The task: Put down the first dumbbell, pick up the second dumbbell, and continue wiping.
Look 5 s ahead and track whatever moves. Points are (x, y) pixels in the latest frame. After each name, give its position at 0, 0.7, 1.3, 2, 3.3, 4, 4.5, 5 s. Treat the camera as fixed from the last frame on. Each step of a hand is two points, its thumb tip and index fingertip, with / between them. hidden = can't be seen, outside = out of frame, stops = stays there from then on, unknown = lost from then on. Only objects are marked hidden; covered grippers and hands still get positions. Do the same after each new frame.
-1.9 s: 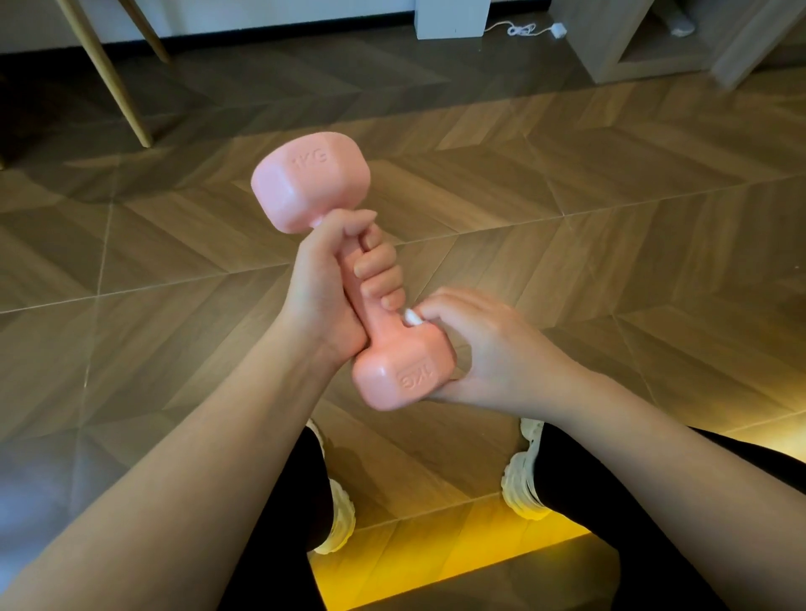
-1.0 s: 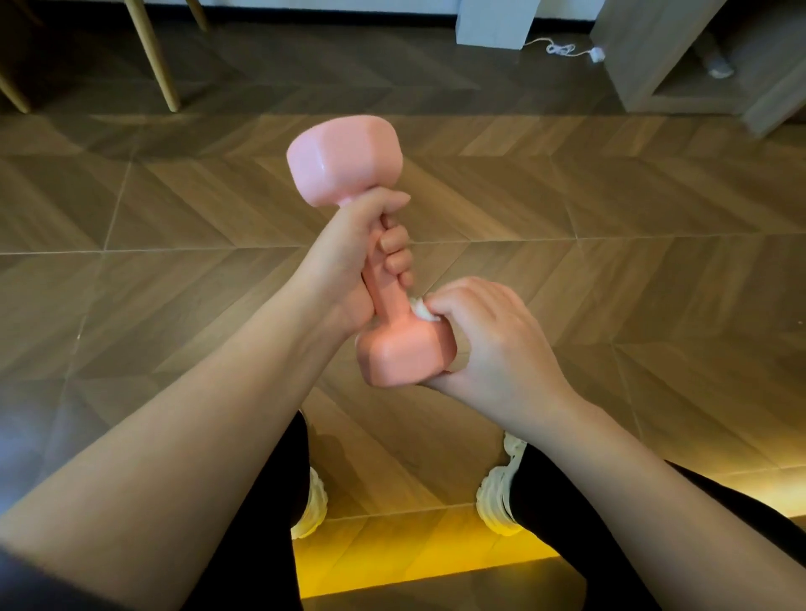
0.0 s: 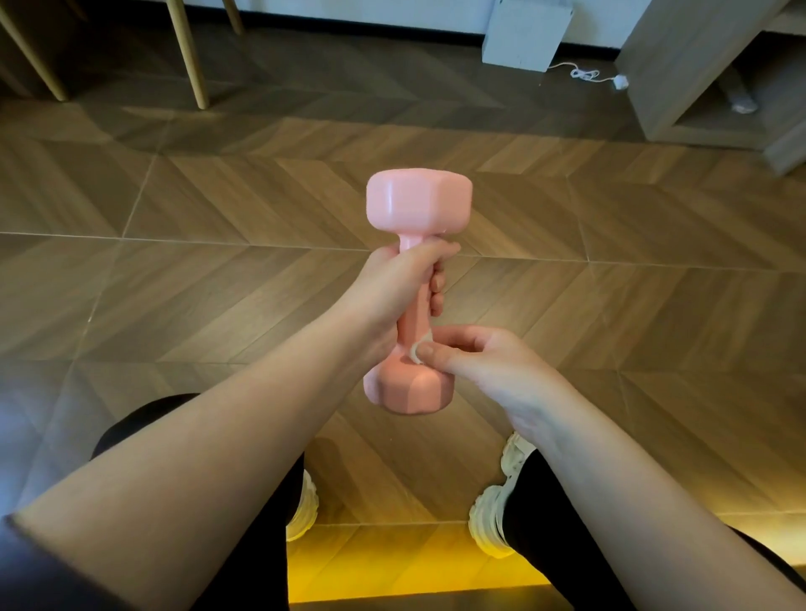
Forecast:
pink dumbbell: (414, 292) (443, 316) (532, 268) (548, 251) (569, 268) (581, 260) (589, 256) (592, 225)
white wet wipe: (417, 350) (444, 320) (527, 254) (536, 239) (610, 253) (619, 245) (628, 243) (609, 222)
left hand: (459, 253)/(440, 265) (454, 269)/(474, 283) (474, 268)/(499, 316) (508, 271)/(489, 279) (529, 274)/(504, 279) (515, 250)/(518, 291) (519, 242)/(526, 290) (501, 226)/(570, 250)
right hand: (410, 347)/(412, 341) (436, 314)/(430, 322) (545, 247)/(498, 250) (563, 226)/(501, 232) (611, 221)/(596, 214) (619, 208)/(606, 203) (630, 207)/(616, 203) (563, 203)/(536, 198)

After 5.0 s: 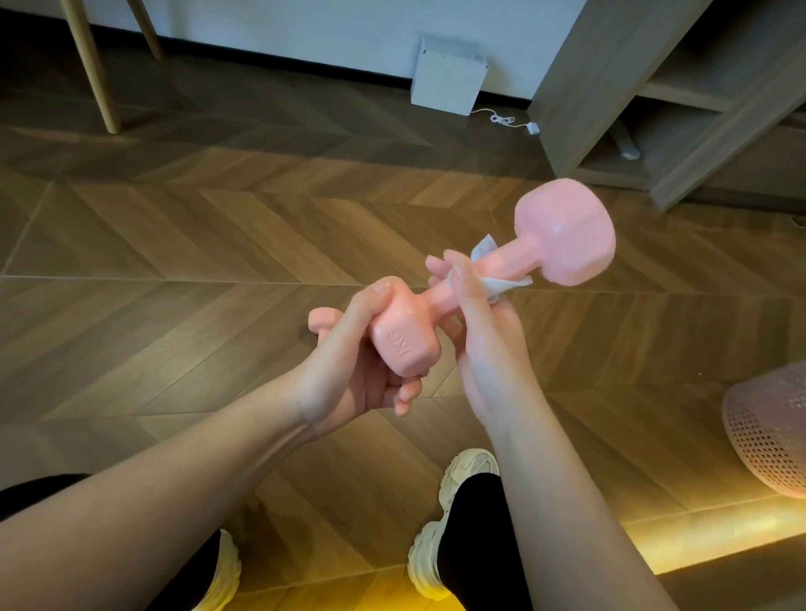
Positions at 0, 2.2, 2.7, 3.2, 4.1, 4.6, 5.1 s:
pink dumbbell: (482, 277) hidden hidden (471, 304) (480, 301) (468, 277) (473, 291)
white wet wipe: (495, 276) hidden hidden (515, 290) (505, 288) (496, 280) (488, 273)

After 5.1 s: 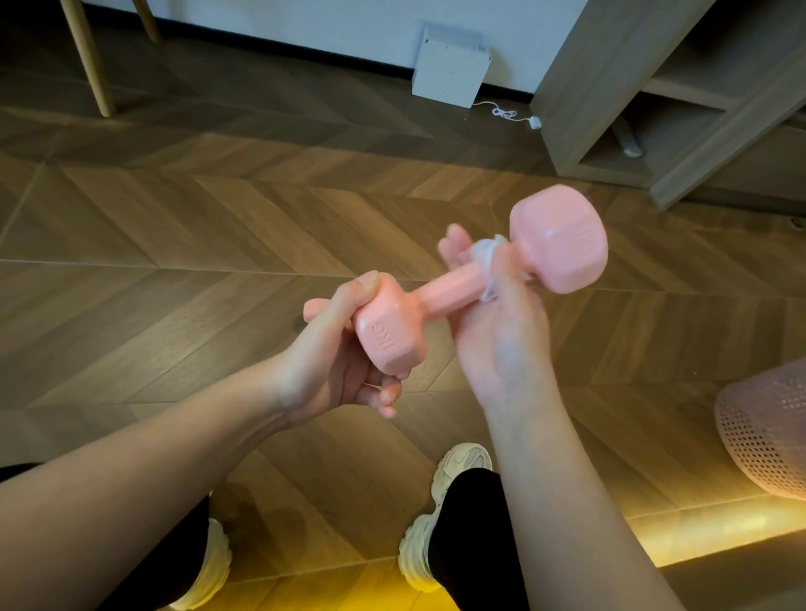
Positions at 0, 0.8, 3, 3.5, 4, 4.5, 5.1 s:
pink dumbbell: (470, 282) (461, 294) hidden hidden (461, 279) (459, 255) (453, 278)
white wet wipe: (486, 265) (491, 275) hidden hidden (484, 261) (448, 266) (457, 278)
left hand: (383, 275)/(424, 343) (397, 316)/(388, 304) unknown

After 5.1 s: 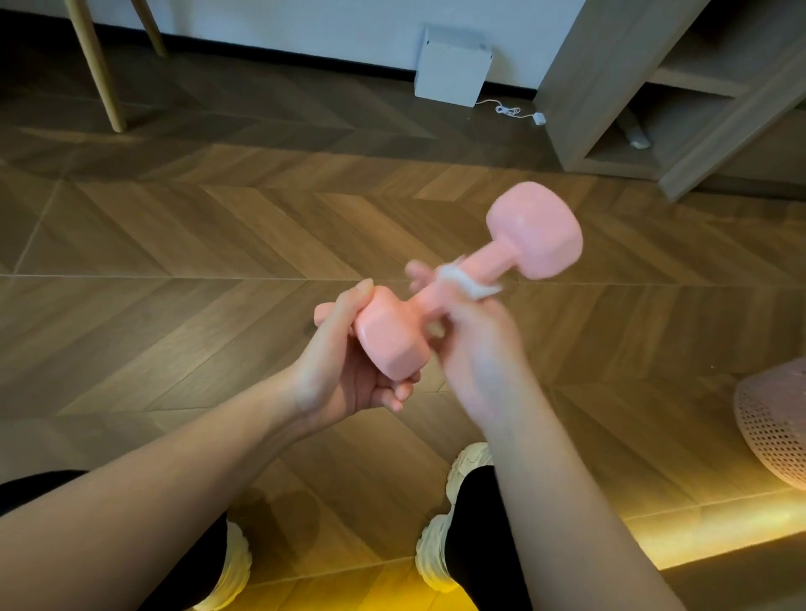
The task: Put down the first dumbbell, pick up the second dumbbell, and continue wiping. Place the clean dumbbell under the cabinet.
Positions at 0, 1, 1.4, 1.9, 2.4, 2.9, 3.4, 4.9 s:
pink dumbbell: (462, 280) (449, 257) (441, 259) (435, 310) (403, 344) (383, 349) (374, 348) (644, 128)
pink dumbbell: (325, 321) (325, 321) (325, 321) (325, 321) (325, 321) (337, 327) (337, 326) outside
white wet wipe: (466, 280) (412, 278) (416, 297) (440, 298) (399, 338) (380, 346) (405, 371) hidden
left hand: (379, 278)/(435, 331) (365, 263)/(430, 320) (350, 262)/(421, 333) (398, 322)/(378, 322) (339, 337)/(330, 348) (333, 344)/(325, 348) (335, 345)/(329, 346) (599, 117)/(599, 121)
right hand: (437, 282)/(418, 273) (411, 278)/(393, 270) (405, 286)/(397, 271) (443, 294)/(415, 290) (401, 335)/(393, 337) (379, 340)/(373, 343) (383, 340)/(386, 348) (646, 118)/(631, 132)

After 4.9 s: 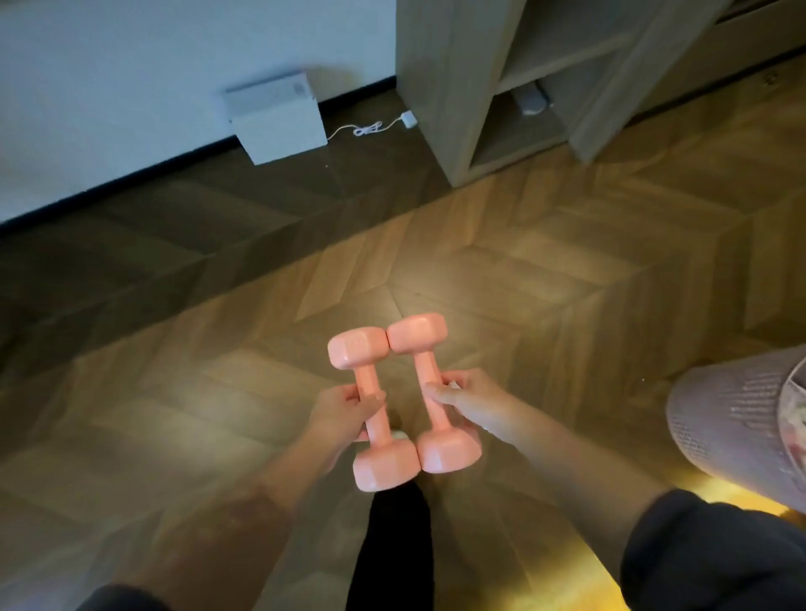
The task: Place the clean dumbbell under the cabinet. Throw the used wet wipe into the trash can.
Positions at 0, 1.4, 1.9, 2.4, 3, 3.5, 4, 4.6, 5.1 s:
pink dumbbell: (431, 389) (426, 179) (432, 169) (432, 168) stops
pink dumbbell: (373, 407) (404, 185) (409, 178) (408, 176) stops
white wet wipe: hidden hidden hidden hidden hidden hidden (468, 174) (540, 67) (460, 119)
left hand: (379, 394)/(380, 399) (406, 178)/(406, 183) (410, 171)/(411, 177) (410, 165)/(405, 175) (425, 196)/(424, 183) (425, 195)/(424, 180) (440, 178)/(434, 169) (524, 80)/(521, 83) (397, 149)/(397, 158)
right hand: (427, 385)/(422, 386) (427, 172)/(427, 177) (429, 165)/(429, 173) (431, 164)/(429, 162) (437, 179)/(436, 181) (444, 177)/(437, 177) (462, 161)/(458, 163) (540, 63)/(545, 66) (488, 114)/(494, 111)

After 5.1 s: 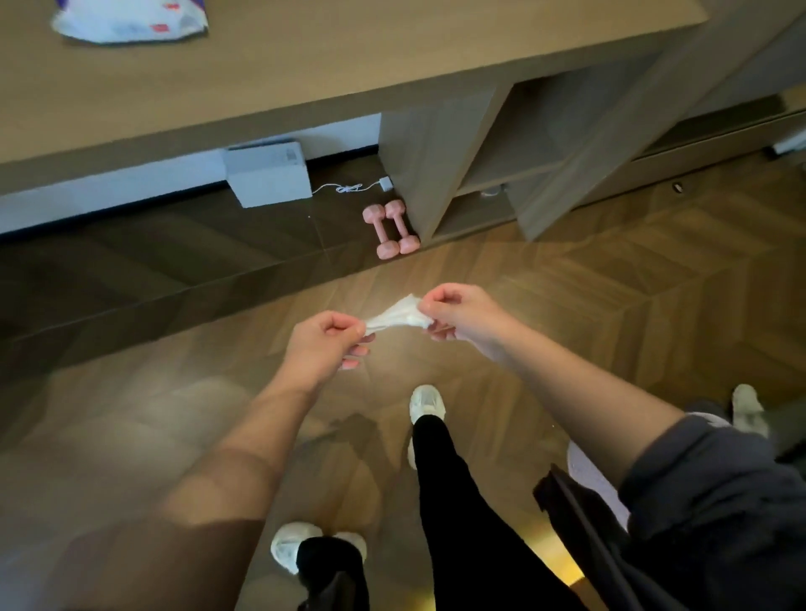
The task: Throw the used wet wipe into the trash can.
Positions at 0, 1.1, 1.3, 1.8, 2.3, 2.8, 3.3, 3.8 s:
white wet wipe: (401, 315) outside outside outside outside outside outside outside
left hand: (361, 330)/(361, 331) outside outside outside outside outside outside outside
right hand: (417, 313)/(420, 314) outside outside outside outside outside outside outside

